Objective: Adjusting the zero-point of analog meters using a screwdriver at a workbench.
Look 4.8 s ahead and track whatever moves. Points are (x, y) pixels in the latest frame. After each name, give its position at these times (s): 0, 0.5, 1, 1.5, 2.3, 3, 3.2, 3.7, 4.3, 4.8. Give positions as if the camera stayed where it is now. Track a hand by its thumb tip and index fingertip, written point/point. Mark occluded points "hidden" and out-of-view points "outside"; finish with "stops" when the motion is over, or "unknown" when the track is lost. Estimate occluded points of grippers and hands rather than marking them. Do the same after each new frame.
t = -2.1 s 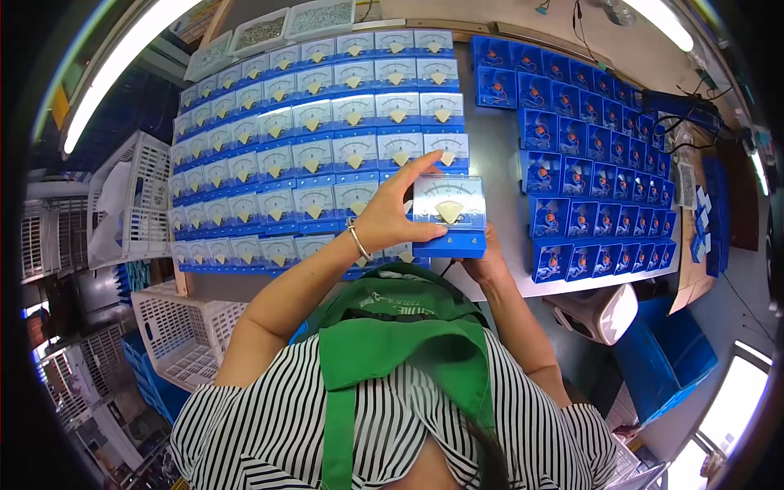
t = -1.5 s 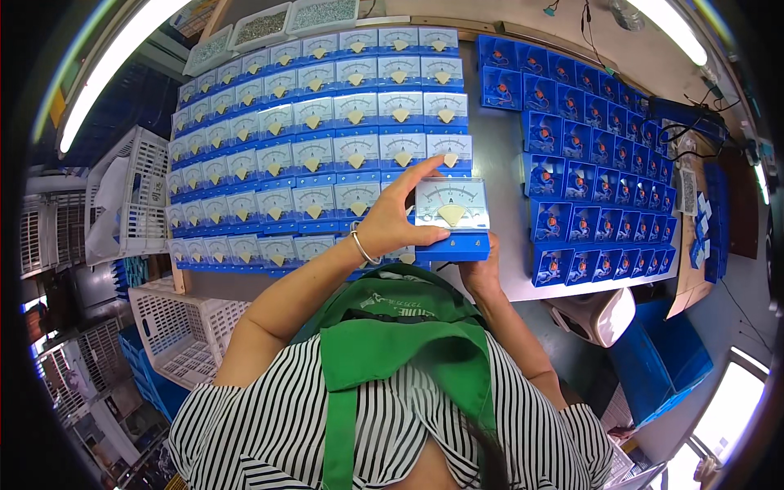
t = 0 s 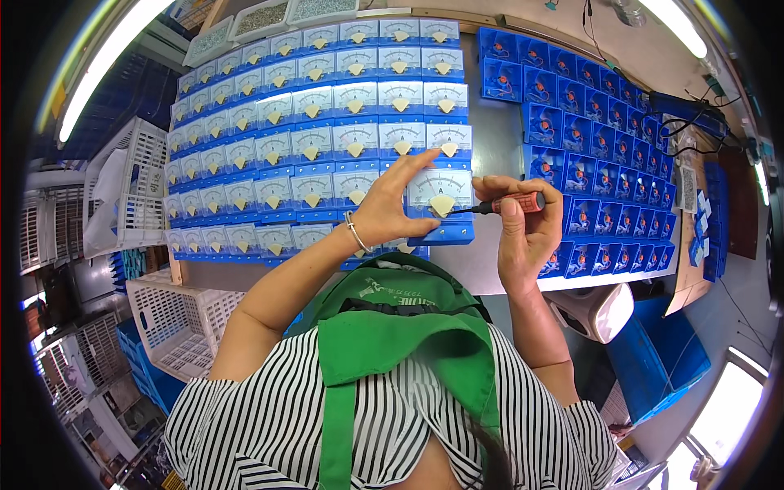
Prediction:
red-handled screwdriver: (505, 205) (483, 221) (468, 229) (478, 227) (491, 223) (461, 271) (459, 272) (459, 268) (467, 255) (474, 243)
blue analog meter: (440, 206) (435, 202) (433, 207) (433, 215) (430, 210) (455, 220) (453, 221) (455, 218) (502, 126) (502, 120)
blue analog meter: (450, 145) (450, 145) (450, 145) (450, 145) (450, 145) (450, 145) (450, 145) (450, 145) (452, 148) (465, 181)
left hand: (434, 226)/(438, 150) (432, 223)/(435, 151) (429, 232)/(433, 159) (427, 235)/(436, 163) (423, 232)/(429, 162) (446, 237)/(443, 159) (446, 238)/(444, 163) (447, 234)/(446, 164) (440, 167)/(449, 126) (454, 200)/(465, 133)
right hand: (506, 201)/(522, 183) (474, 220)/(490, 204) (447, 236)/(471, 210) (458, 231)/(490, 214) (497, 219)/(504, 205) (458, 234)/(455, 241) (458, 234)/(456, 240) (459, 230)/(454, 237) (489, 136)/(497, 142) (467, 206)/(464, 210)

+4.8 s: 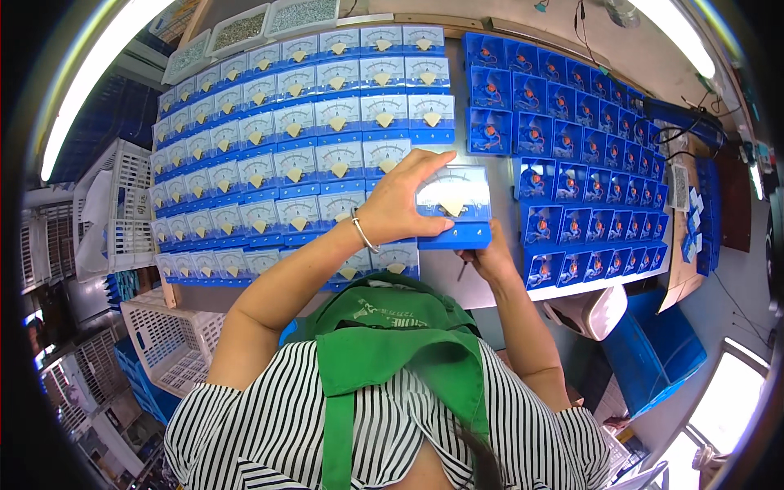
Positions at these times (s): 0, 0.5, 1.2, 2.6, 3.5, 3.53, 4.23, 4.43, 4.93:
red-handled screwdriver: (464, 265) (440, 279) (490, 215) (476, 253) (480, 240) (480, 241) (491, 197) (484, 202) (464, 254)
blue analog meter: (453, 207) (442, 232) (417, 214) (431, 234) (428, 237) (428, 238) (497, 176) stops
blue analog meter: (431, 116) (431, 116) (431, 116) (431, 116) (431, 116) (431, 116) (431, 116) (433, 120) (457, 192)
left hand: (443, 225)/(453, 155) (434, 252)/(440, 167) (414, 235)/(418, 164) (424, 253)/(435, 181) (422, 254)/(431, 184) (421, 254)/(431, 185) (413, 180)/(419, 142) (416, 138)/(422, 102) (441, 203)/(456, 143)
right hand: (456, 227)/(453, 231) (446, 236)/(444, 236) (478, 216)/(477, 205) (444, 254)/(484, 241) (476, 239)/(486, 221) (481, 239)/(490, 223) (481, 195)/(488, 195) (480, 199)/(487, 195) (457, 226)/(453, 226)

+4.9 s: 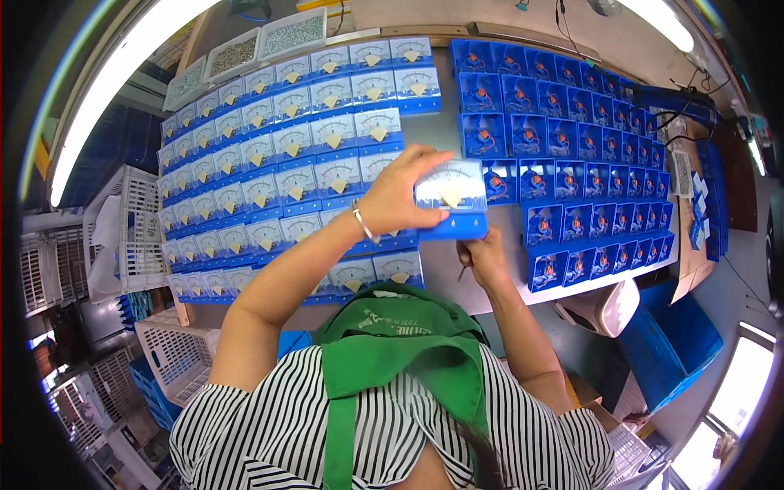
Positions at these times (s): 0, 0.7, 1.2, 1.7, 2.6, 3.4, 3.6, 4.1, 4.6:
red-handled screwdriver: (464, 260) (439, 292) (446, 295) (445, 298) (442, 297) (481, 252) (464, 269) (460, 269) (458, 264)
blue analog meter: (451, 200) (446, 248) (442, 250) (441, 255) (439, 252) (433, 249) (430, 249) stops
left hand: (437, 211)/(446, 151) (437, 268)/(441, 184) (433, 270)/(440, 185) (430, 275)/(441, 188) unknown
right hand: (456, 233)/(452, 234) (456, 249)/(446, 236) (454, 250)/(443, 235) (446, 259)/(437, 238) (447, 260)/(443, 244) (482, 255)/(492, 226) (462, 280)/(460, 256) (446, 276)/(457, 257) (452, 270)/(463, 252)

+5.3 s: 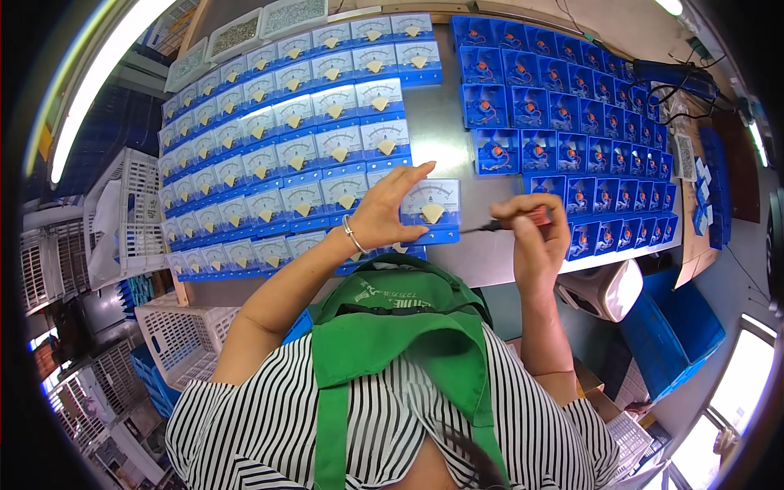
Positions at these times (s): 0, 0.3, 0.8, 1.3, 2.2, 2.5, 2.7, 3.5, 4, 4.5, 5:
red-handled screwdriver: (507, 222) (488, 255) (492, 227) (496, 195) (460, 214) (453, 233) (458, 223) (484, 209) (490, 262) hidden hidden
blue analog meter: (430, 211) (460, 202) (508, 200) (508, 193) stops
blue analog meter: (419, 61) (419, 61) (420, 62) (436, 105) (426, 205) (427, 206) (427, 206) (429, 205) (449, 217) (512, 242) (515, 252)
blue analog meter: (412, 27) (412, 27) (412, 27) (412, 27) (412, 27) (412, 27) (412, 27) (412, 27) (412, 27) (412, 27) (416, 52)
left hand: (424, 234)/(432, 164) (442, 221)/(454, 160) (410, 91)/(419, 57) (425, 127)/(432, 81) (418, 227)/(426, 156) (418, 229)/(426, 156) (418, 228)/(425, 155) (417, 225)/(424, 152) (432, 236)/(446, 172) (412, 158)/(422, 125) (401, 51)/(401, 27)
right hand: (500, 219)/(504, 204) (489, 213)/(484, 222) (489, 219)/(496, 218) (479, 204)/(486, 184) (459, 224)/(459, 195) (447, 247)/(438, 216) (437, 230)/(453, 207) (476, 211)/(486, 191) (487, 223)/(483, 229) (493, 258)/(501, 260) (494, 252)/(499, 246)

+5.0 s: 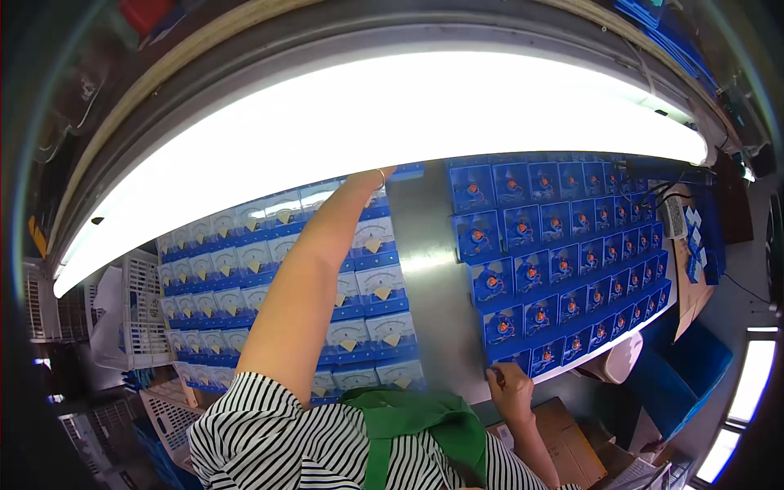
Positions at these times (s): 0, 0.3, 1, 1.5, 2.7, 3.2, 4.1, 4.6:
red-handled screwdriver: hidden hidden (442, 396) (442, 393) (461, 386) (468, 370) (473, 365) (462, 350)
blue analog meter: (407, 170) (427, 198) (439, 369) (436, 365) (424, 365) (424, 366) (424, 368) (421, 308)
left hand: (392, 166)/(390, 138) (414, 211)/(412, 167) (424, 383)/(425, 307) (422, 379)/(418, 305) (415, 372)/(414, 310) unknown
right hand: (491, 373)/(496, 367) (478, 351)/(479, 343) (448, 355)/(443, 352) (445, 361)/(441, 355) (451, 395)/(450, 377) (444, 373)/(470, 361) (462, 366)/(471, 350) (454, 305)/(446, 312)

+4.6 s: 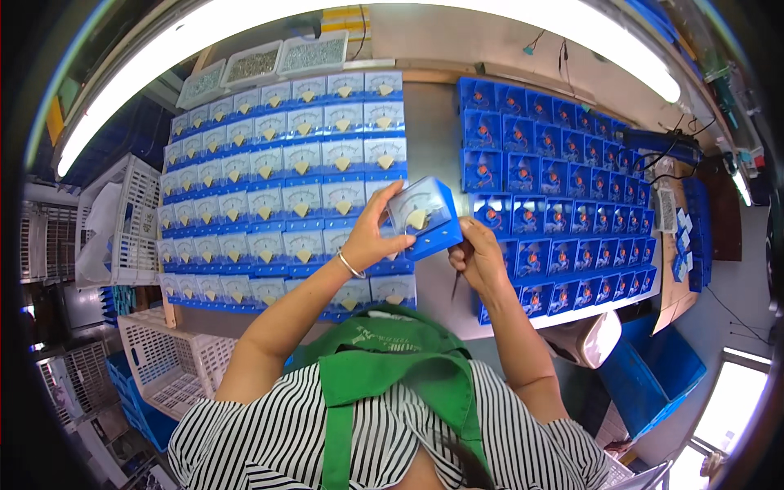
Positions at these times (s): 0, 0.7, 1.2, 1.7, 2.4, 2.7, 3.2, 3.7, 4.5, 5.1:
red-handled screwdriver: (458, 269) hidden hidden hidden (428, 297) (419, 300) (414, 303) (427, 291) (452, 267) (450, 290)
blue analog meter: (425, 217) (448, 120) (442, 108) stops
blue analog meter: (393, 292) (393, 292) (399, 288) (421, 257) (423, 250) (423, 254) (429, 257) (419, 253) (405, 263) (411, 273)
left hand: (407, 244)/(400, 189) (391, 294)/(400, 281) (384, 306)/(395, 272) (404, 273)/(405, 216) (416, 266)/(415, 184) (418, 270)/(414, 187) unknown
right hand: (455, 223)/(447, 230) (425, 122)/(431, 122) (431, 211)/(432, 196) (427, 259)/(422, 262) (430, 257)/(425, 251) (432, 257)/(426, 246) (444, 265)/(433, 254) (435, 266)/(433, 253) (435, 271)/(452, 249) (431, 294)/(448, 272)

